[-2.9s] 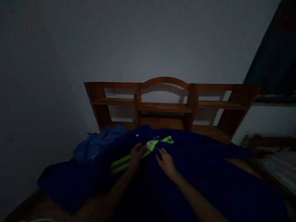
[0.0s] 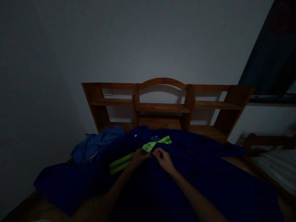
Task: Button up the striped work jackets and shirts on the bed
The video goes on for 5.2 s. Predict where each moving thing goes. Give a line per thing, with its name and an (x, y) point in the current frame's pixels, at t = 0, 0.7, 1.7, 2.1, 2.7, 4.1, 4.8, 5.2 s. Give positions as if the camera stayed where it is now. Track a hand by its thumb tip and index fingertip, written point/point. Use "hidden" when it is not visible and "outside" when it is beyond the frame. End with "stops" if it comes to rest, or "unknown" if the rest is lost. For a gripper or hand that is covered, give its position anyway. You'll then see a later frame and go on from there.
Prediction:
dark blue work jacket with reflective stripe: (153, 168) (153, 168) (162, 176) (165, 176) (165, 179) stops
left hand: (152, 152)/(150, 155) (152, 152)/(149, 154) (171, 170)/(167, 170) (167, 164)/(168, 168) (168, 171)/(168, 166) (168, 168)/(166, 168) (169, 170)/(162, 167) (168, 167)/(163, 166)
right hand: (155, 153)/(155, 153) (157, 151)/(155, 153) (176, 161)/(174, 164) (173, 178)/(177, 174) (173, 174)/(174, 174) (172, 167)/(171, 172) stops

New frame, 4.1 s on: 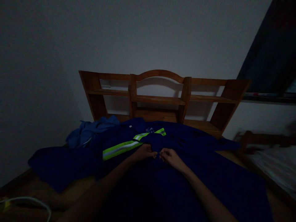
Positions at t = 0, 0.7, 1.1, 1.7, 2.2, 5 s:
dark blue work jacket with reflective stripe: (154, 164) (154, 165) (153, 164) (154, 164) (152, 160) (144, 162)
left hand: (158, 154)/(156, 155) (158, 156)/(152, 154) (158, 154)/(154, 153) (160, 154)/(159, 152) (146, 137)/(144, 140) unknown
right hand: (162, 153)/(160, 158) (160, 155)/(160, 157) (162, 154)/(160, 157) (163, 152)/(161, 155) (166, 161)/(166, 151) (157, 171)/(146, 162)

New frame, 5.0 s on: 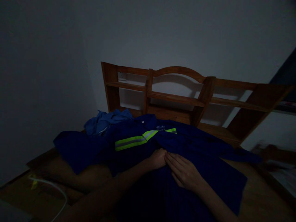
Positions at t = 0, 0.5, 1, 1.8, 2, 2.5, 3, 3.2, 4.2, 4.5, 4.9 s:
dark blue work jacket with reflective stripe: (160, 160) (160, 161) (161, 161) (167, 164) stops
right hand: (173, 172)/(163, 160) (173, 173)/(162, 161) (175, 166)/(167, 157) (179, 163)/(179, 165) (179, 163)/(179, 164) (183, 161)/(185, 165) (183, 157)/(185, 162) (184, 156)/(185, 162) (181, 156)/(182, 161) stops

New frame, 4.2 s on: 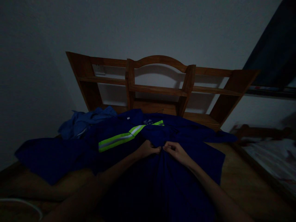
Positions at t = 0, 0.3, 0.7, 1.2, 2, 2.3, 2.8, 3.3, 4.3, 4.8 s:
left hand: (163, 149)/(160, 148) (162, 147)/(162, 149) (162, 147)/(160, 150) (161, 148)/(161, 147) (161, 147)/(160, 151) (162, 147)/(161, 150) (162, 144)/(160, 150) (146, 130)/(146, 129) (160, 138)/(159, 143) (168, 133)/(169, 134)
right hand: (165, 147)/(166, 152) (165, 148)/(166, 152) (166, 148)/(166, 152) (166, 148)/(166, 151) (166, 148)/(166, 152) (166, 148)/(166, 152) (165, 148)/(165, 152) (168, 152)/(167, 143) (174, 146)/(171, 141) (181, 139)/(180, 134)

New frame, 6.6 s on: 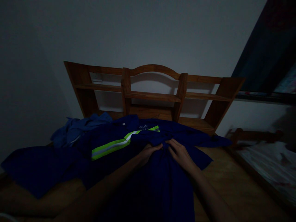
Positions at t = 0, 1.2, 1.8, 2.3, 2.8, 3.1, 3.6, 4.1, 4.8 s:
right hand: (171, 147)/(165, 142) (167, 148)/(165, 147) (167, 148)/(166, 147) (167, 148)/(163, 147) (167, 148)/(163, 147) (167, 148)/(163, 147) (168, 147)/(165, 146) (168, 147)/(164, 146) (168, 148)/(165, 148)

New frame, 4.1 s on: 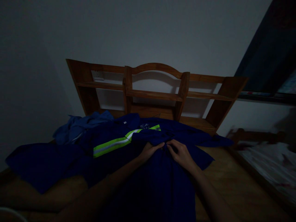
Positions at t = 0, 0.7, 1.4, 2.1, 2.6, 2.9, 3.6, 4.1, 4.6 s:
left hand: (163, 143)/(164, 140) (163, 145)/(162, 140) (164, 147)/(162, 140) (164, 148)/(164, 142) (163, 148)/(162, 142) (163, 149)/(163, 142) (161, 142)/(160, 142) (151, 132)/(153, 134) (165, 144)/(165, 143)

